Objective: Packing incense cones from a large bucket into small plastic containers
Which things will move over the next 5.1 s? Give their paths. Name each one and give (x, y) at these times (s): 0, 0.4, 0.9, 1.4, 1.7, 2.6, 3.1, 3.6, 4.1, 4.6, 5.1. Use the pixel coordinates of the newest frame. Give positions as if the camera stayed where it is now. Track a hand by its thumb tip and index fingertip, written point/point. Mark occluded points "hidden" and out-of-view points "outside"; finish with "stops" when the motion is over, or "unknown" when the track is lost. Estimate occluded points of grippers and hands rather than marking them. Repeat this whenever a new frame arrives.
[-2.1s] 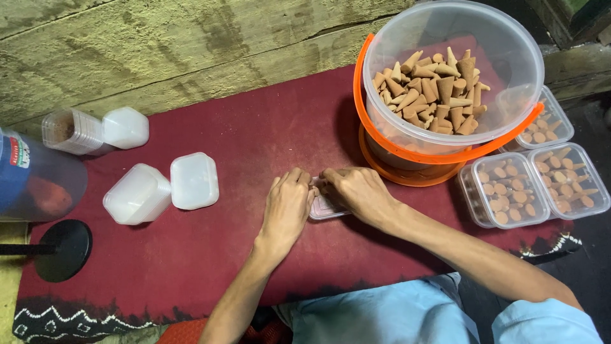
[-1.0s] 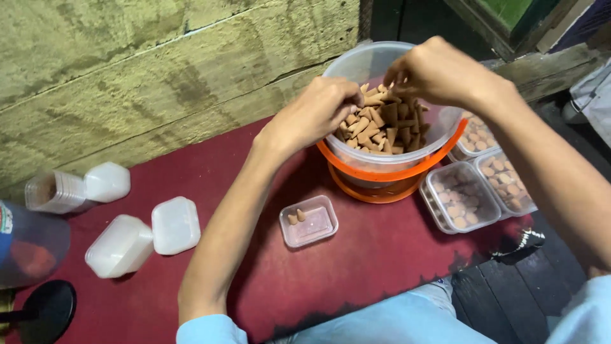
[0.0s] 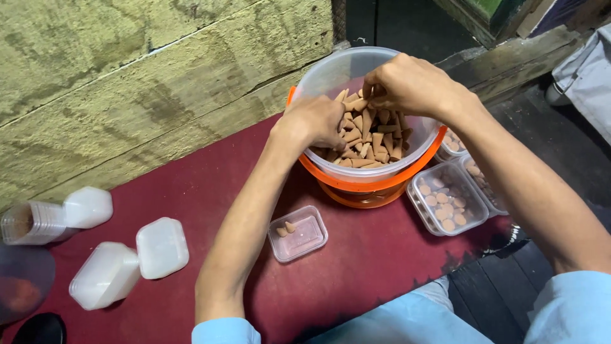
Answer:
left hand: (344, 152)/(327, 134) (326, 155)/(334, 136) (331, 135)/(335, 115) (312, 131)/(308, 113) (314, 132)/(315, 122) (318, 113)/(316, 111) (316, 114)/(315, 112) (320, 118)/(319, 113) (334, 134)/(337, 120) (337, 129)/(337, 119) (334, 144)/(335, 128)
right hand: (373, 107)/(372, 96) (369, 106)/(372, 93) (366, 110)/(362, 91) (346, 164)/(346, 163) (370, 137)/(371, 132) (347, 157)/(350, 149) (337, 151)/(346, 163) (358, 152)/(364, 150) (368, 135)/(377, 122) (389, 125)/(391, 120) (378, 129)/(375, 119)

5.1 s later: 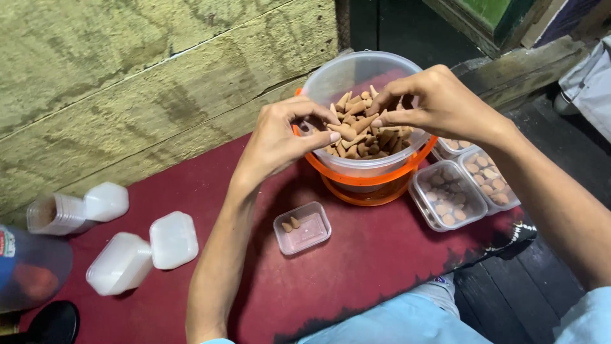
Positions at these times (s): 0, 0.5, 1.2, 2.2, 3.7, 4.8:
tan incense cone: (344, 131) (306, 173) (300, 220) hidden (301, 220) (301, 220)
tan incense cone: (364, 123) (339, 179) (309, 218) hidden (309, 216) (309, 216)
left hand: (335, 136)/(336, 121) (307, 177)/(306, 162) (294, 222)/(295, 219) (298, 225)/(289, 219) (297, 156)/(284, 152) (339, 108)/(335, 106)
right hand: (377, 122)/(374, 113) (346, 177)/(339, 165) (315, 220)/(317, 216) (315, 212)/(314, 215) (378, 160)/(376, 149) (376, 169)/(368, 165)

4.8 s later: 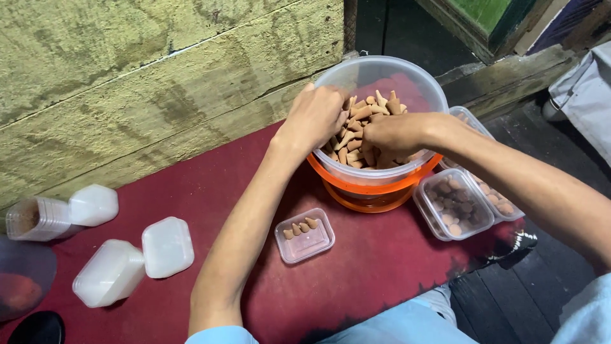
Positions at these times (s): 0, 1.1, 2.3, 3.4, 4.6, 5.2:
left hand: (346, 113)/(342, 110) (373, 173)/(369, 153) (357, 132)/(344, 125) (301, 220)/(299, 207) (291, 241)/(288, 242) (292, 242)/(291, 235)
right hand: (383, 176)/(374, 171) (397, 115)/(400, 104) (383, 152)/(389, 151) (331, 219)/(329, 200) (307, 238)/(306, 238) (304, 237)/(310, 238)

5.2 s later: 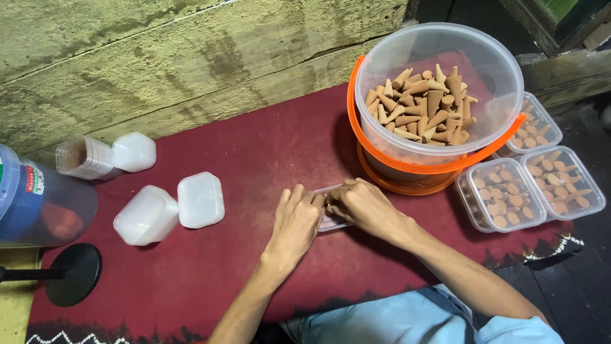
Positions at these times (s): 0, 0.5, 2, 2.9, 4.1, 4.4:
tan incense cone: hidden hidden hidden (457, 89) (345, 197) hidden
left hand: (320, 212)/(321, 205) (319, 216)/(318, 206) (400, 137)/(403, 121) (427, 114)/(434, 91) (341, 212)/(340, 211) (338, 206)/(333, 206)
right hand: (334, 208)/(340, 210) (333, 209)/(337, 208) (423, 154)/(413, 159) (467, 91)/(439, 87) (359, 201)/(361, 204) (355, 200)/(358, 205)

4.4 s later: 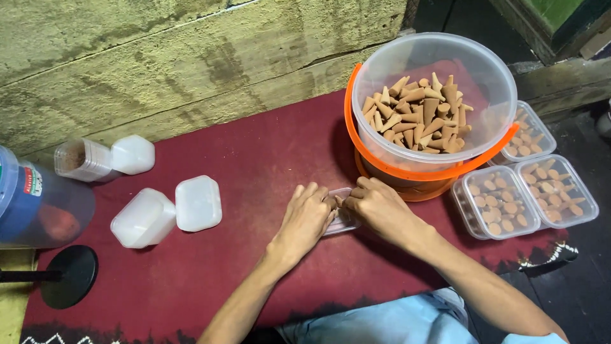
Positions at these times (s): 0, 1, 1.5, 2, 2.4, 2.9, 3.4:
left hand: (334, 213)/(329, 212) (332, 215)/(328, 210) (326, 210)/(321, 204) (338, 179)/(336, 171) (384, 102)/(388, 96) (373, 117)/(383, 99) (375, 110)/(383, 100)
right hand: (351, 207)/(354, 212) (351, 208)/(347, 209) (364, 204)/(361, 201) (411, 190)/(413, 188) (436, 100)/(440, 90) (421, 115)/(432, 96) (423, 91)/(428, 87)

